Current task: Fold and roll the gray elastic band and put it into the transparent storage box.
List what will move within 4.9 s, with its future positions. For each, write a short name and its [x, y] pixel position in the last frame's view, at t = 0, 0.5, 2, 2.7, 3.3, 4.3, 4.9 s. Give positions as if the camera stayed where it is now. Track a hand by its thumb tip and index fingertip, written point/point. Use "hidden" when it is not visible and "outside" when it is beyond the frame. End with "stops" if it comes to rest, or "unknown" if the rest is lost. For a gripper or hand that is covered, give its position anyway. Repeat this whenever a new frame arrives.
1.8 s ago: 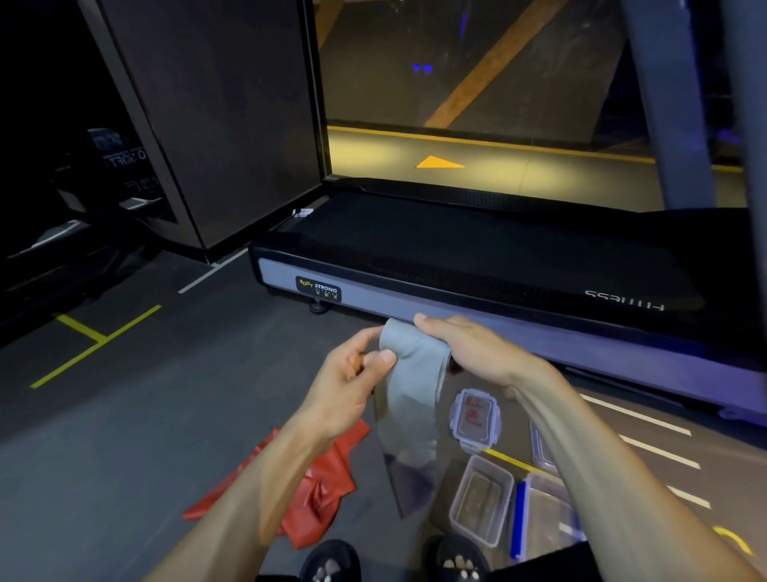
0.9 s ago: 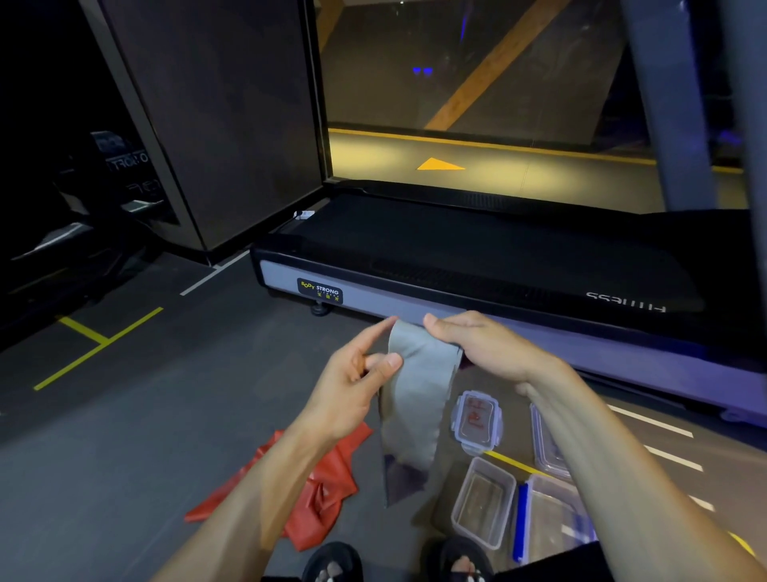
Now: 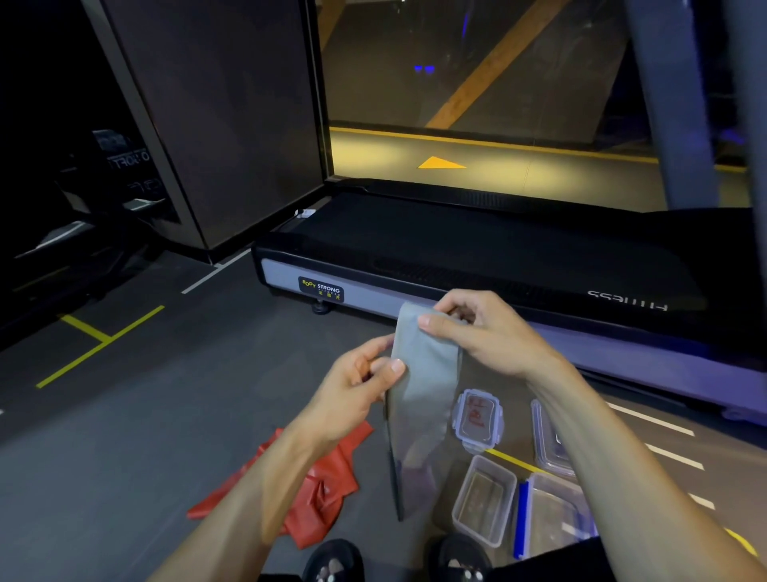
gray elastic band: [422, 394] [419, 391] [411, 396] [405, 404] [417, 389] [395, 401] [395, 393]
left hand: [399, 362]/[408, 340] [401, 351]/[402, 319] [399, 360]/[402, 328] [398, 354]/[403, 338] [402, 369]/[408, 388] [395, 353]/[388, 381] [390, 351]/[400, 343]
right hand: [419, 316]/[429, 326] [418, 308]/[445, 344] [416, 330]/[409, 337] [396, 349]/[400, 347] [422, 313]/[416, 325] [390, 335]/[399, 336] [399, 314]/[393, 338]

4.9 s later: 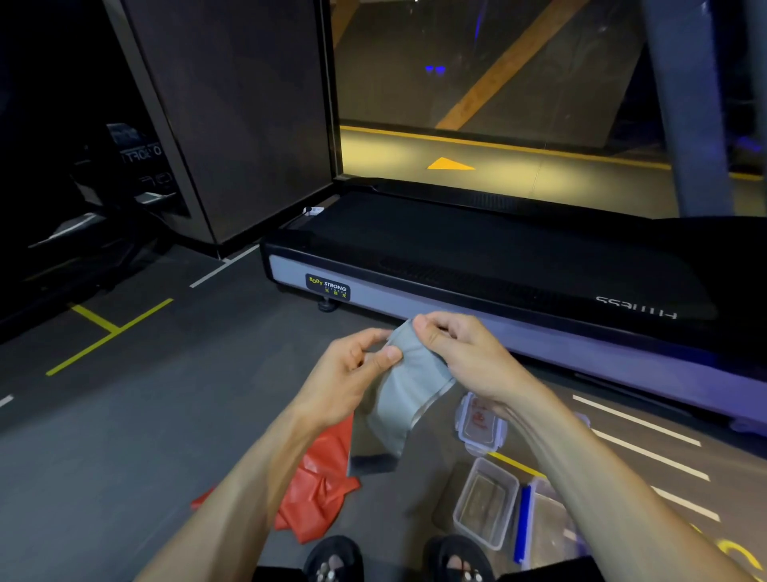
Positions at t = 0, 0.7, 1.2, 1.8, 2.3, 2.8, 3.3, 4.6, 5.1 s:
gray elastic band: [403, 391] [398, 393] [413, 394] [408, 392] [417, 382] [430, 365] [438, 363] [412, 349] [407, 358]
left hand: [399, 349]/[409, 342] [396, 343]/[405, 325] [400, 358]/[414, 347] [393, 350]/[405, 333] [406, 375]/[410, 357] [398, 432]/[381, 415] [395, 424]/[385, 409] [317, 353]/[330, 358] [314, 343]/[326, 345]
right hand: [409, 313]/[402, 337] [403, 311]/[399, 337] [406, 338]/[412, 331] [408, 318]/[405, 351] [406, 340]/[415, 317] [426, 329]/[429, 311] [431, 317]/[431, 306] [465, 302]/[439, 315] [456, 324]/[436, 332]

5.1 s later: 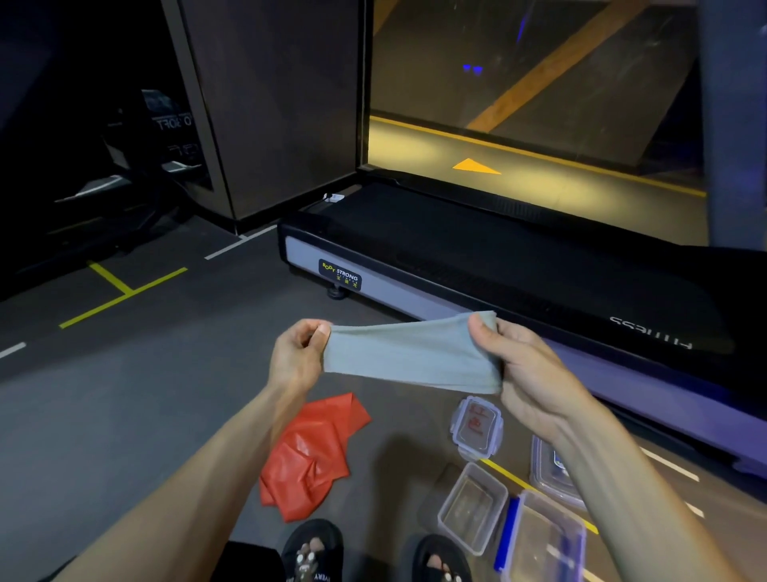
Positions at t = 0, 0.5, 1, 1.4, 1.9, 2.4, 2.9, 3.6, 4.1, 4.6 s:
gray elastic band: [413, 353] [404, 351] [397, 350] [390, 349] [396, 348] [394, 346] [396, 350] [398, 346] [392, 345] [403, 343]
left hand: [323, 327]/[334, 330] [315, 313]/[322, 318] [312, 315]/[320, 321] [311, 314]/[321, 321] [322, 313]/[331, 320] [329, 313]/[338, 319] [333, 310]/[342, 318] [346, 311]/[357, 318] [347, 311]/[357, 318] [362, 312]/[371, 319]
right hand: [469, 324]/[446, 330] [465, 321]/[430, 324] [446, 321]/[429, 326] [443, 318]/[416, 320] [425, 319]/[416, 321] [444, 306]/[406, 318] [416, 317]/[409, 326] [438, 305]/[397, 320] [414, 314]/[395, 324] [423, 302]/[393, 320]

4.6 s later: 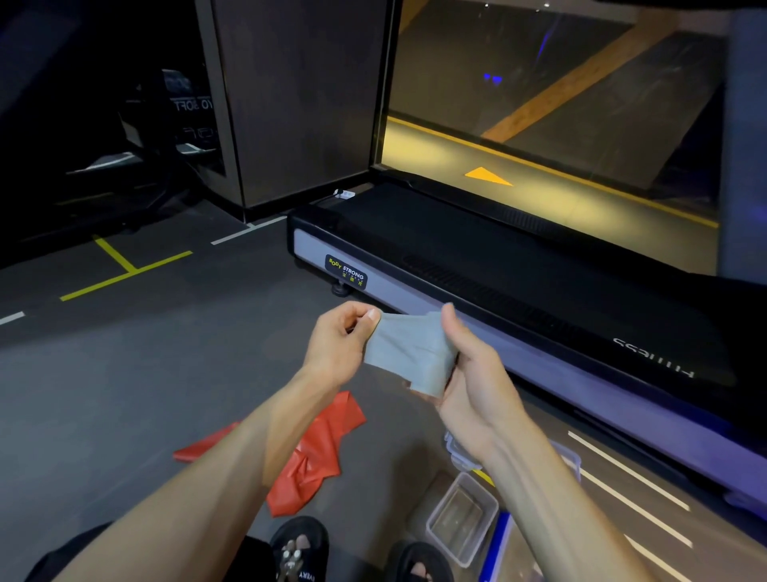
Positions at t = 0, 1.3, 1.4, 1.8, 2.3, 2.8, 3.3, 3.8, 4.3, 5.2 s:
gray elastic band: [413, 348] [413, 348] [412, 346] [413, 347] [421, 357] [435, 363] [459, 317] [468, 366] [509, 520] [532, 548]
left hand: [374, 312]/[382, 320] [390, 309]/[399, 319] [391, 307]/[399, 316] [403, 312]/[411, 318] [416, 326]/[409, 333] [449, 341]/[443, 345] [455, 322]/[464, 289] [475, 375]/[468, 353] [429, 480]/[431, 482] [442, 503]/[435, 504]
right hand: [441, 308]/[406, 324] [427, 320]/[410, 324] [427, 322]/[409, 324] [430, 322]/[406, 321] [447, 327]/[413, 325] [448, 325]/[421, 326] [473, 298]/[456, 296] [476, 358]/[467, 365] [507, 503]/[513, 524] [516, 534]/[518, 536]

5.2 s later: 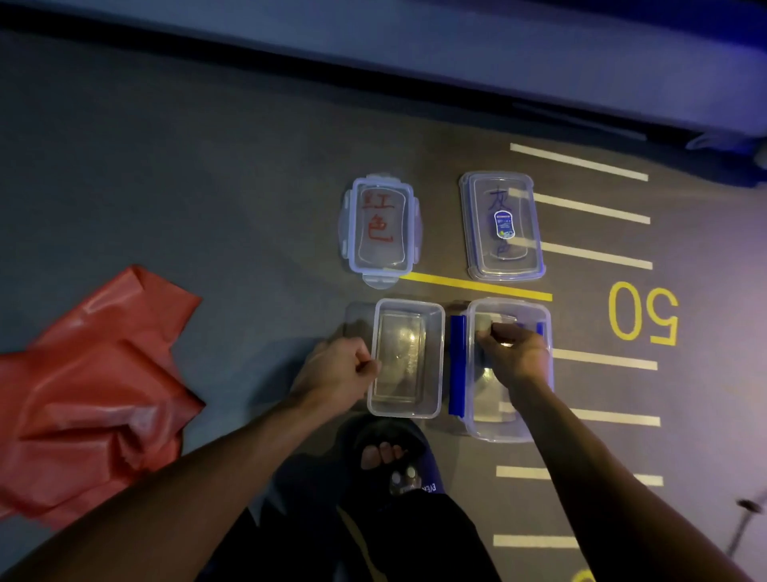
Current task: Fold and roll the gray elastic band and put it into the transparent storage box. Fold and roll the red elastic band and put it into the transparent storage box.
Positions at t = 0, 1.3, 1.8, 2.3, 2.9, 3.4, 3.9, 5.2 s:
gray elastic band: [501, 340] [478, 367] [478, 367] hidden hidden hidden hidden hidden
red elastic band: [90, 402] [90, 402] [89, 414] outside hidden hidden hidden hidden
left hand: [375, 362]/[365, 373] [202, 436]/[201, 420] [82, 452]/[69, 462] unknown
right hand: [479, 333]/[480, 331] [247, 391]/[249, 392] [231, 459]/[242, 448] [75, 495]/[36, 418] unknown

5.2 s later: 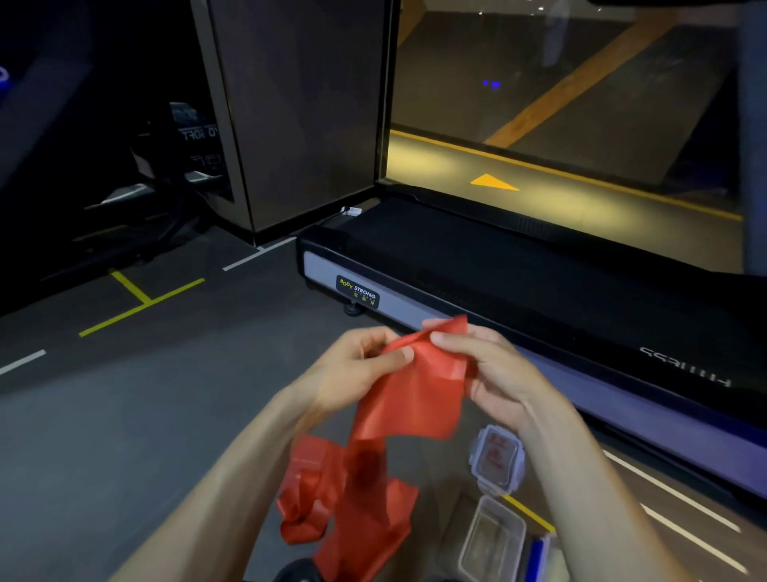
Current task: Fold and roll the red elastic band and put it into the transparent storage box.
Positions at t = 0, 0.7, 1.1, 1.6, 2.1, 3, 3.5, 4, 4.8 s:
red elastic band: [372, 450] [389, 445] [371, 446] [384, 443] [400, 443] [407, 468] [391, 457] [396, 450] [393, 447]
left hand: [412, 352]/[410, 360] [421, 322]/[418, 346] [408, 327]/[399, 337] [402, 317]/[414, 347] [400, 326]/[394, 342] [425, 370]/[418, 384] [413, 335]/[409, 351] [412, 333]/[411, 346] [399, 306]/[405, 322]
right hand: [429, 341]/[419, 325] [435, 323]/[426, 313] [439, 332]/[441, 296] [449, 315]/[448, 311] [476, 309]/[466, 310] [454, 357]/[421, 329] [438, 350]/[437, 322] [441, 346]/[443, 323] [427, 342]/[429, 332]

